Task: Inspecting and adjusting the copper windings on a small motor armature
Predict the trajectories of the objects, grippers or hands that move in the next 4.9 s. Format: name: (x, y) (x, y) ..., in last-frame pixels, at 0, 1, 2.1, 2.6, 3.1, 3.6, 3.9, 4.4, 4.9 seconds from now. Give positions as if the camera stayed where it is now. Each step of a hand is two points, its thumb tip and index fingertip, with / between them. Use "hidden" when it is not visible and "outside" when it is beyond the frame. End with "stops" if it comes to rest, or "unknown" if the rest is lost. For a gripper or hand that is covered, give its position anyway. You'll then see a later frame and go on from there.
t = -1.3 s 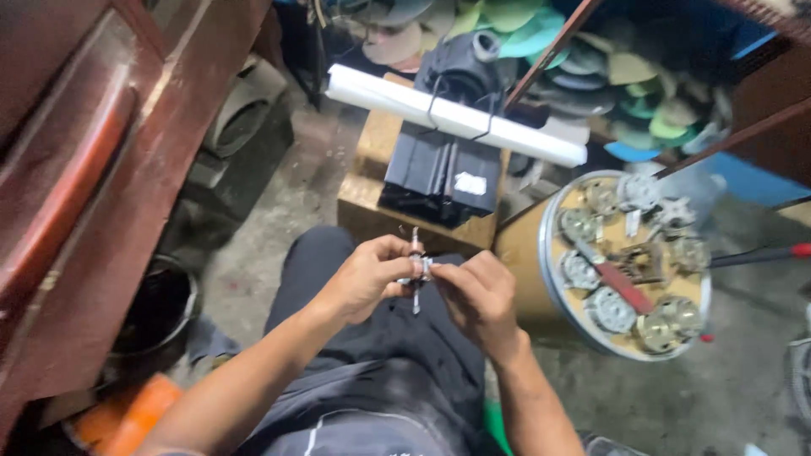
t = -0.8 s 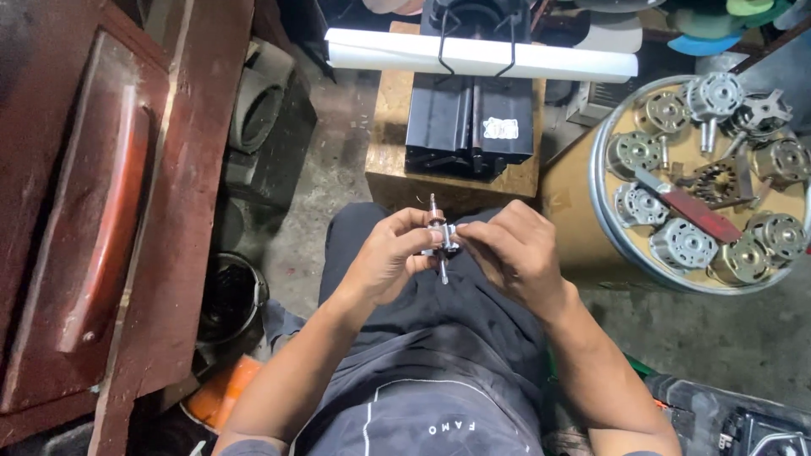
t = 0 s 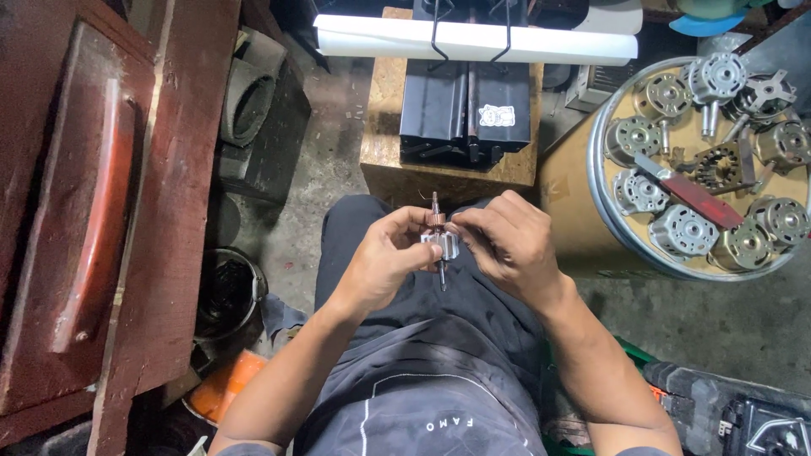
small motor armature with copper windings: (440, 242) (427, 263) (417, 229) (421, 236) (424, 245) (430, 252) (430, 254) (424, 259) (413, 231)
left hand: (446, 250)/(444, 223) (416, 285)/(430, 247) (399, 237)/(415, 207) (416, 231)/(419, 224) (424, 240)/(424, 227) (433, 266)/(433, 229) (428, 274)/(431, 233) (414, 276)/(424, 233) (396, 242)/(416, 204)
right hand: (457, 217)/(455, 216) (455, 245)/(469, 252) (448, 254)/(438, 252) (443, 246)/(437, 247) (443, 229)/(444, 229) (447, 225)/(454, 227) (452, 231)/(465, 234) (452, 243)/(463, 247) (446, 255)/(447, 254)

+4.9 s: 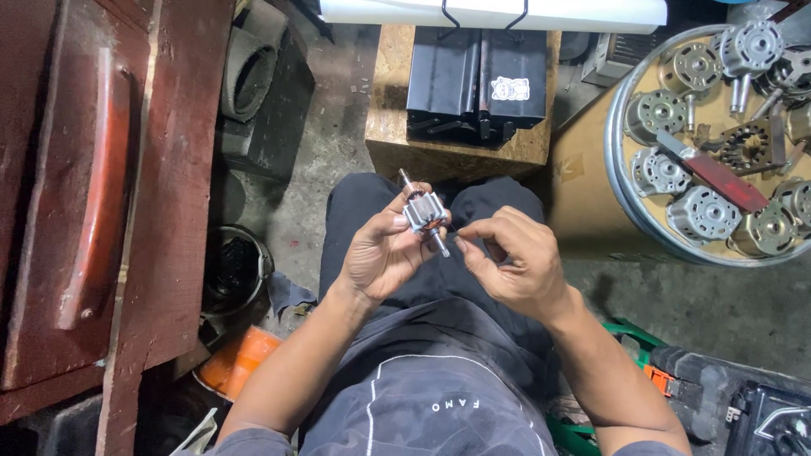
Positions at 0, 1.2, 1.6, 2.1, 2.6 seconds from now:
small motor armature with copper windings: (424, 212) (436, 229) (440, 236) (441, 239) (434, 241)
left hand: (407, 223)/(428, 183) (436, 223)/(435, 213) (445, 243)/(441, 214) (438, 262)/(443, 218) (417, 261)/(431, 215)
right hand: (460, 238)/(461, 236) (456, 216)/(456, 219) (455, 209)/(461, 209) (467, 214)/(479, 219) (467, 226)/(480, 231)

